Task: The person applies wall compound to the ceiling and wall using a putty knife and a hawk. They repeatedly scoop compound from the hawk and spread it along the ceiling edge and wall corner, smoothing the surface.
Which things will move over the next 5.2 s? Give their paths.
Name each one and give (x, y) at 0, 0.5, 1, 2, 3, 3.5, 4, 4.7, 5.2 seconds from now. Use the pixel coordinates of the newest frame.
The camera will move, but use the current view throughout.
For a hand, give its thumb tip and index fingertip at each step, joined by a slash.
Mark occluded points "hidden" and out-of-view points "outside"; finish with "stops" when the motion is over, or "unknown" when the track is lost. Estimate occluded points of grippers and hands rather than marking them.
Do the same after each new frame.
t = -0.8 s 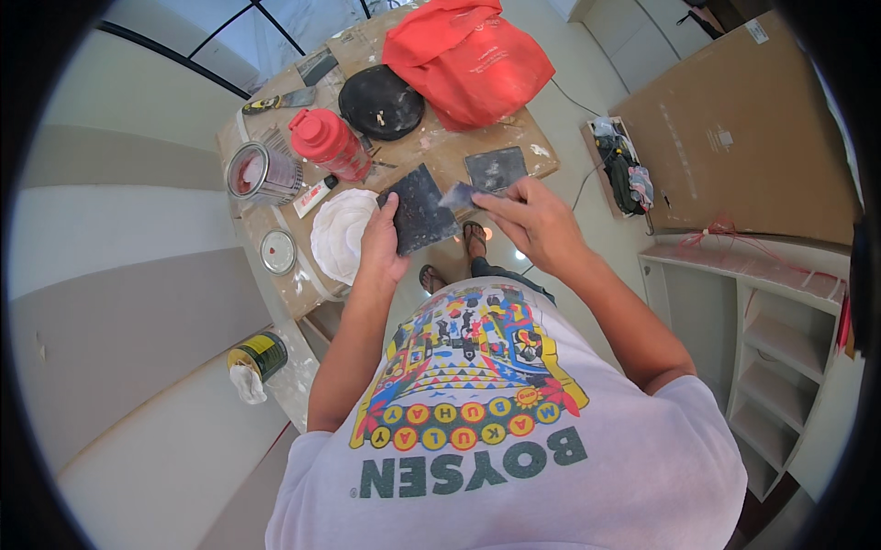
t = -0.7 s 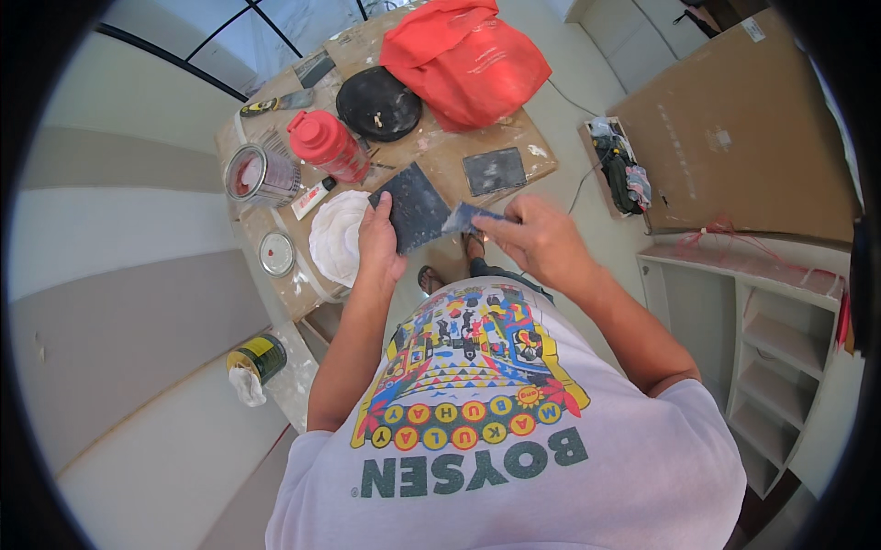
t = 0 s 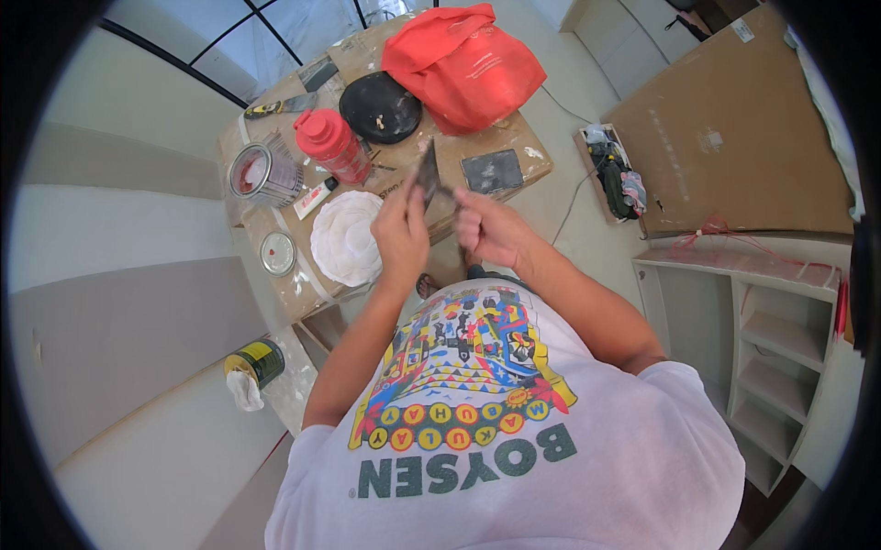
wide dark metal scraper plate: (427, 173) (374, 257) (332, 303) (256, 310) (232, 287) (253, 195) (231, 193) (215, 262) (225, 284)
small narrow metal putty blade: (447, 195) (452, 202) (451, 193) (243, 160) (268, 153) (229, 138) (225, 178) (281, 237) (283, 249)
left hand: (412, 192)/(410, 181) (357, 245)/(361, 255) (305, 297)/(315, 298) (232, 313)/(245, 302) (210, 286)/(224, 275) (227, 194)/(241, 185) (206, 189)/(222, 175) (194, 264)/(203, 250) (205, 287)/(215, 274)
right hand: (465, 185)/(469, 202) (470, 199)/(475, 213) (463, 193)/(462, 190) (239, 152)/(243, 141) (260, 147)/(269, 139) (246, 143)/(242, 130) (264, 188)/(226, 185) (295, 241)/(281, 231) (305, 260)/(284, 253)

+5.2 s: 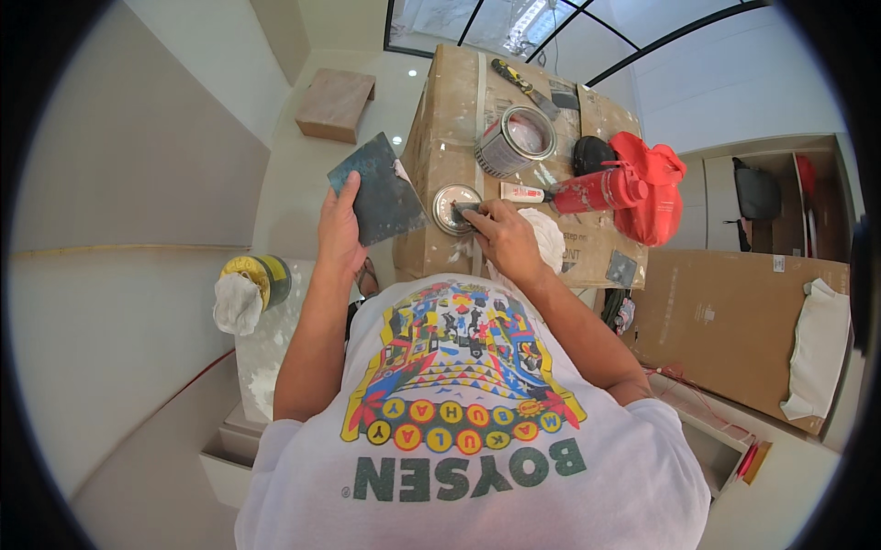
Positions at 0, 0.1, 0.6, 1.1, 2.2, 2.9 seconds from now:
wide dark metal scraper plate: (377, 190) (375, 190) (380, 191) (387, 188) (406, 188) (367, 367)
small narrow metal putty blade: (465, 209) (466, 209) (464, 212) (477, 207) (543, 165) (496, 266)
left hand: (354, 173)/(364, 168) (352, 174)/(362, 168) (356, 172)/(367, 168) (362, 170)/(377, 170) (371, 178)/(390, 163) (337, 388)/(333, 351)
right hand: (480, 236)/(469, 214) (482, 235)/(468, 214) (481, 237)/(467, 218) (491, 219)/(484, 201) (554, 186)/(549, 162) (516, 269)/(501, 252)

